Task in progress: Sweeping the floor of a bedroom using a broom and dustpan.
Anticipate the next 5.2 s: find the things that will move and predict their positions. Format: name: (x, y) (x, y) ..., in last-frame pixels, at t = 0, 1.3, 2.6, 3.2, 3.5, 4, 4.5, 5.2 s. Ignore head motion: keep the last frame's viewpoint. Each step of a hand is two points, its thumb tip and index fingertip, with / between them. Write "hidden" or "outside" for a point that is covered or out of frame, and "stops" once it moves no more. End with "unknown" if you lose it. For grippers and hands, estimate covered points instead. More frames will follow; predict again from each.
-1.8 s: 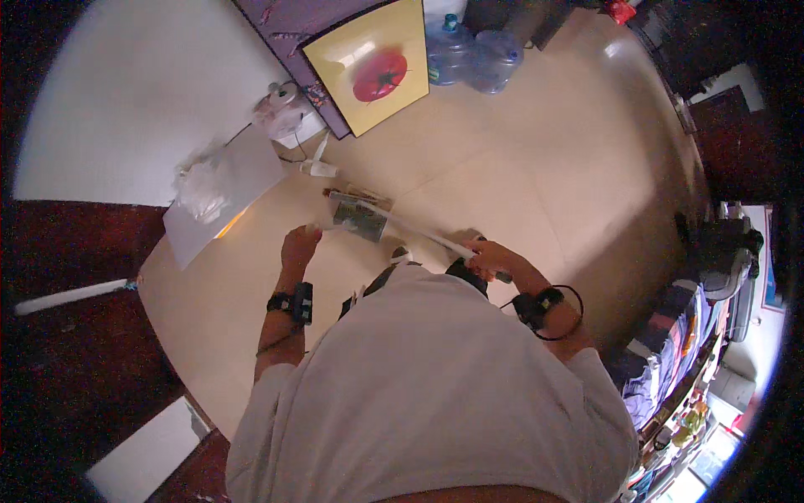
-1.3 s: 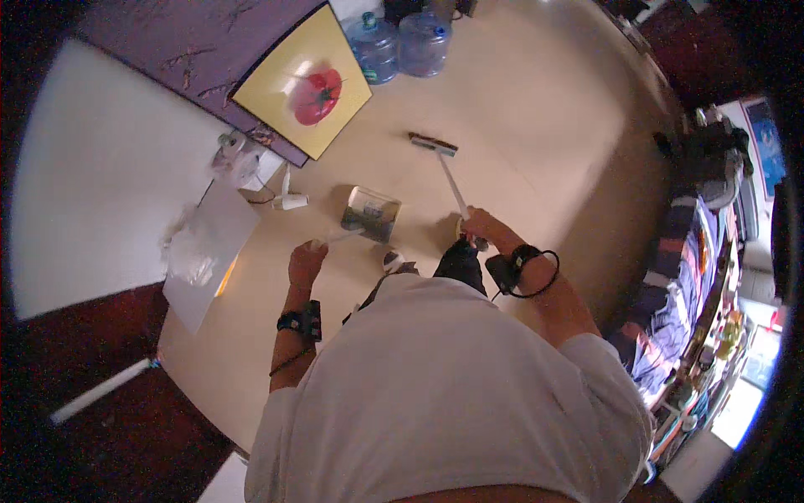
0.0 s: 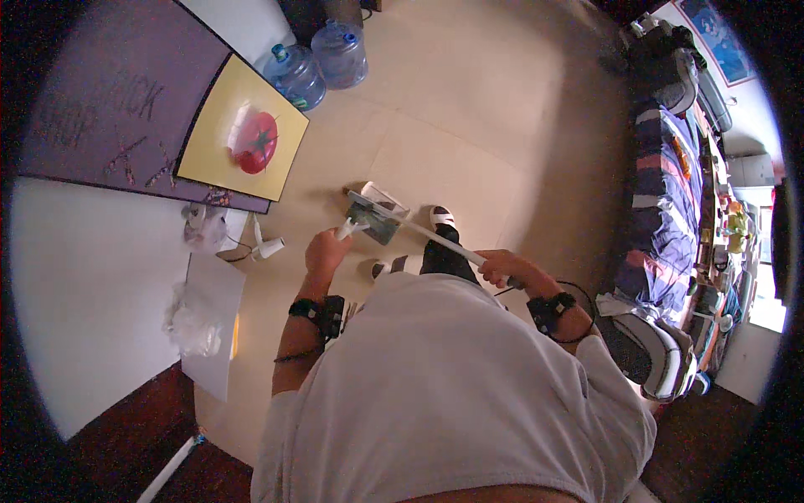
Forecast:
long-handled broom: (427, 233) (497, 220) (522, 279) (530, 290) (504, 311) (491, 319) (504, 358) (491, 365)
green long-handled dustpan: (374, 218) (401, 223) (471, 246) (457, 271) (450, 278) (446, 282) (460, 297) (457, 293)
left hand: (350, 239)/(340, 232) (364, 244)/(352, 243) (422, 269)/(410, 261) (415, 283)/(403, 276) (414, 281)/(402, 274) (413, 288)/(404, 276) (429, 297)/(427, 285) (425, 288)/(426, 279)
right hand: (482, 273)/(470, 255) (510, 270)/(508, 265) (526, 328)/(522, 313) (526, 333)/(524, 327) (497, 348)/(493, 350) (507, 374)/(506, 357) (503, 388)/(499, 383) (492, 412)/(487, 402)

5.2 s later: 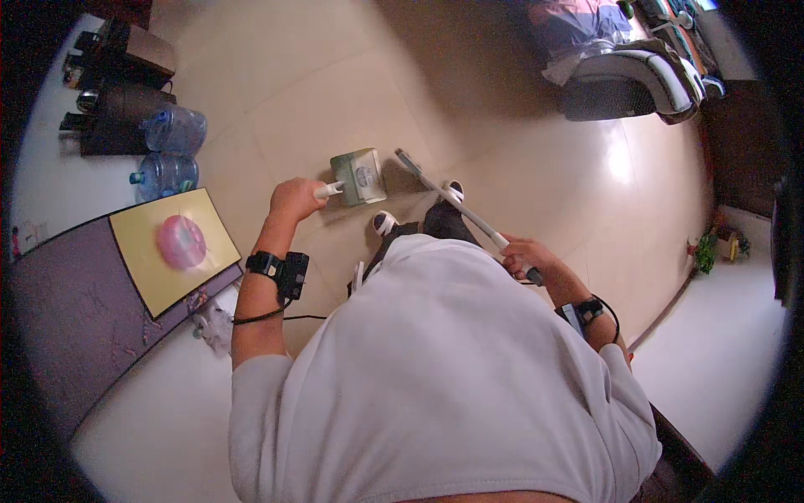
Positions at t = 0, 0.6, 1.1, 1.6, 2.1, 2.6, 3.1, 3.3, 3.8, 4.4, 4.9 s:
long-handled broom: (460, 207) (445, 180) (467, 149) (523, 116) (522, 143) (527, 161) (537, 182) (561, 180) (595, 141) (602, 148) (607, 159)
green long-handled dustpan: (356, 180) (371, 175) (403, 161) (444, 139) (454, 146) (455, 160) (499, 176) (512, 171) (543, 154) (547, 150) (552, 150)
left hand: (324, 203)/(320, 196) (335, 202)/(328, 193) (374, 194)/(362, 188) (425, 182)/(408, 178) (430, 181)/(416, 176) (433, 192)/(416, 190) (477, 204)/(461, 206) (492, 197)/(476, 201) (529, 181)/(513, 179) (532, 177)/(515, 179) (537, 178)/(521, 173)
right hand: (506, 249)/(496, 244) (493, 220)/(483, 206) (493, 197)/(491, 195) (558, 151)/(555, 149) (547, 175)/(546, 180) (567, 200)/(554, 186) (571, 212)/(563, 208) (595, 204)/(585, 198) (601, 174)/(599, 171) (623, 181)/(616, 169) (618, 189)/(616, 188)

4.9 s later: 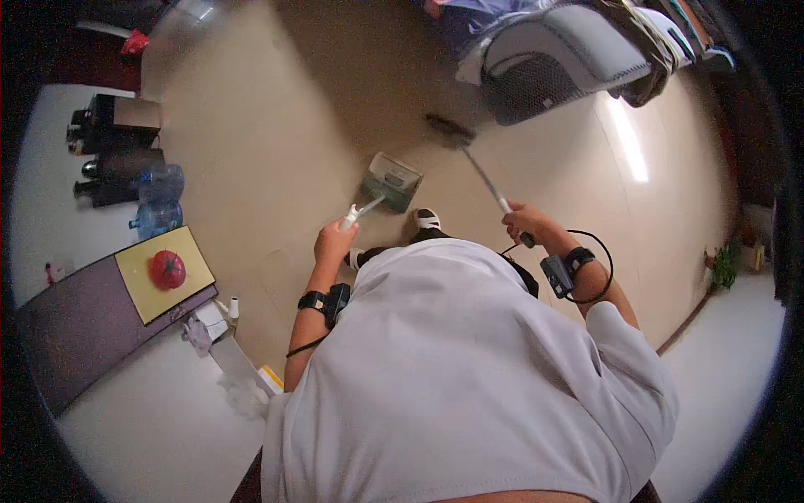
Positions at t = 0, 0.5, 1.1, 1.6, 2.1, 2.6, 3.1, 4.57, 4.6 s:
long-handled broom: (484, 179) (465, 197) (493, 206) (419, 231) (414, 215) (340, 281) (330, 268) (239, 284) (235, 282)
green long-handled dustpan: (391, 185) (397, 185) (373, 219) (351, 244) (330, 287) (308, 326) (305, 348) (255, 334) (254, 334)
left hand: (356, 225)/(348, 219) (352, 221)/(343, 215) (353, 252)/(344, 247) (338, 280)/(331, 275) (333, 320)/(326, 317) (322, 349)/(320, 350) (314, 362)/(310, 362) (272, 355)/(276, 358) (271, 355)/(275, 358)
right hand: (503, 219)/(502, 218) (514, 240)/(506, 220) (520, 236)/(517, 237) (487, 245)/(478, 231) (453, 228)/(450, 229) (384, 261)/(380, 250) (364, 265)/(364, 264) (247, 260)/(248, 251) (245, 262)/(246, 253)

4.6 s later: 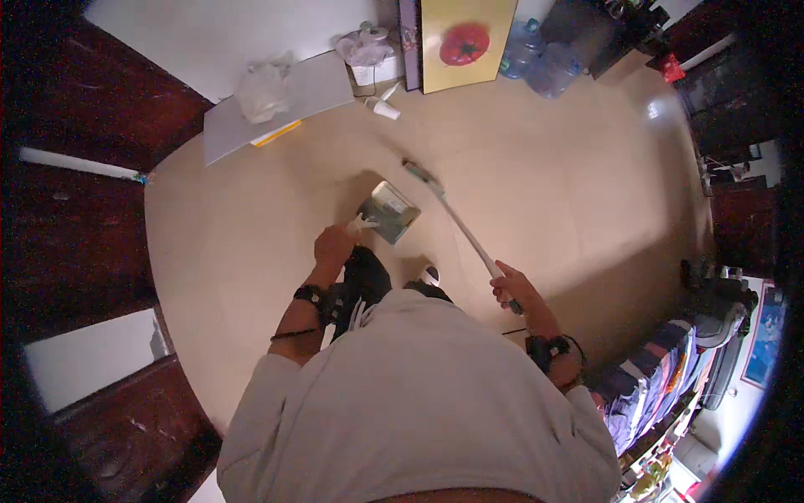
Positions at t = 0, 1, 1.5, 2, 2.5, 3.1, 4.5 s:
long-handled broom: (466, 233) (412, 154) (386, 154) (434, 91) (431, 126) (361, 100) (386, 75)
green long-handled dustpan: (388, 214) (314, 149) (324, 135) (339, 120) (335, 119) (315, 142) (335, 143)
left hand: (358, 233)/(348, 227) (297, 162)/(293, 156) (299, 144)/(295, 140) (313, 137)/(309, 138) (310, 139)/(305, 141) (286, 168)/(282, 170) (293, 181)/(290, 186)
right hand: (494, 282)/(493, 265) (411, 192)/(422, 187) (418, 181)/(420, 177) (459, 118)/(461, 114) (459, 152)/(458, 151) (398, 127)/(399, 116) (421, 85)/(416, 87)

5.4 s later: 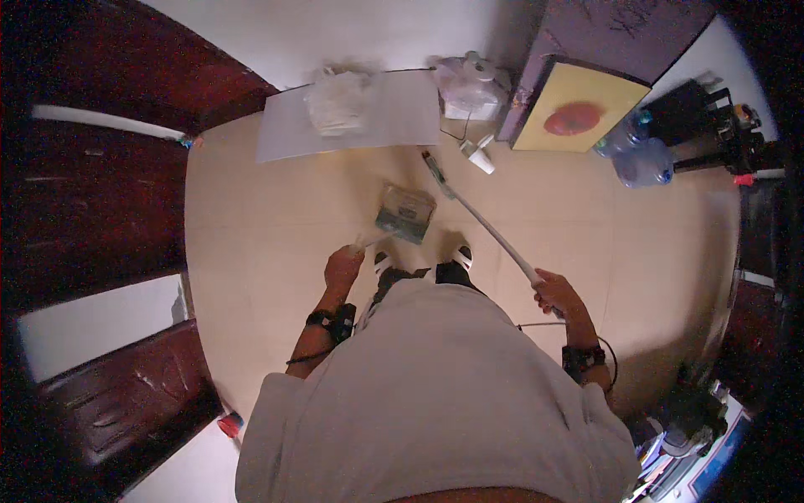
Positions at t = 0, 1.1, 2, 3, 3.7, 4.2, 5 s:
long-handled broom: (490, 230) (438, 209) (408, 188) (309, 195) (275, 186) (281, 166) (250, 162)
green long-handled dustpan: (403, 216) (323, 213) (304, 200) (254, 195) (230, 190) (221, 183) (210, 168)
left hand: (364, 254)/(358, 251) (310, 233)/(310, 236) (292, 225)/(292, 229) (244, 214)/(246, 216) (225, 199)/(228, 203) (213, 197)/(217, 202) (201, 183)/(202, 184)
right hand: (533, 283)/(534, 275) (451, 250)/(453, 246) (417, 222)/(421, 223) (330, 222)/(332, 219) (289, 199)/(292, 202) (292, 185)/(300, 189) (256, 186)/(257, 185)

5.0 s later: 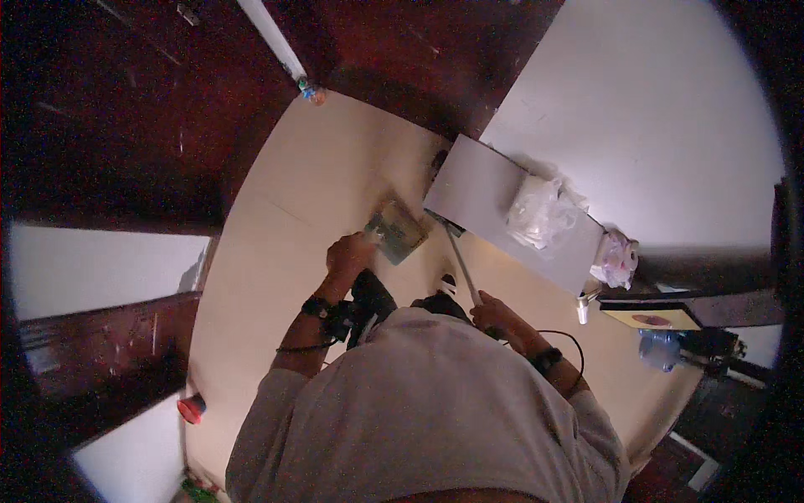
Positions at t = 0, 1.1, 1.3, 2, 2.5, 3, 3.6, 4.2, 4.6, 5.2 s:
long-handled broom: (462, 265) (344, 218) (365, 185) (406, 151) (391, 183) (405, 188) (405, 159) (361, 163) (438, 130) (403, 107)
green long-handled dustpan: (394, 231) (308, 202) (317, 189) (360, 157) (351, 142) (333, 147) (316, 142) (317, 130) (334, 117) (352, 106)
left hand: (374, 248)/(364, 240) (289, 218)/(287, 215) (289, 211)/(286, 210) (320, 174)/(315, 169) (314, 149)/(309, 146) (310, 152)/(308, 151) (290, 154)/(288, 153) (294, 143)/(291, 145) (311, 137)/(308, 135) (325, 126)/(322, 124)
right hand: (470, 315)/(465, 308) (377, 257)/(376, 249) (385, 230)/(383, 228) (440, 180)/(427, 196) (406, 213)/(406, 211) (408, 234)/(407, 231) (418, 195)/(417, 194) (377, 201)/(382, 199) (439, 153)/(440, 157) (443, 123)/(441, 124)

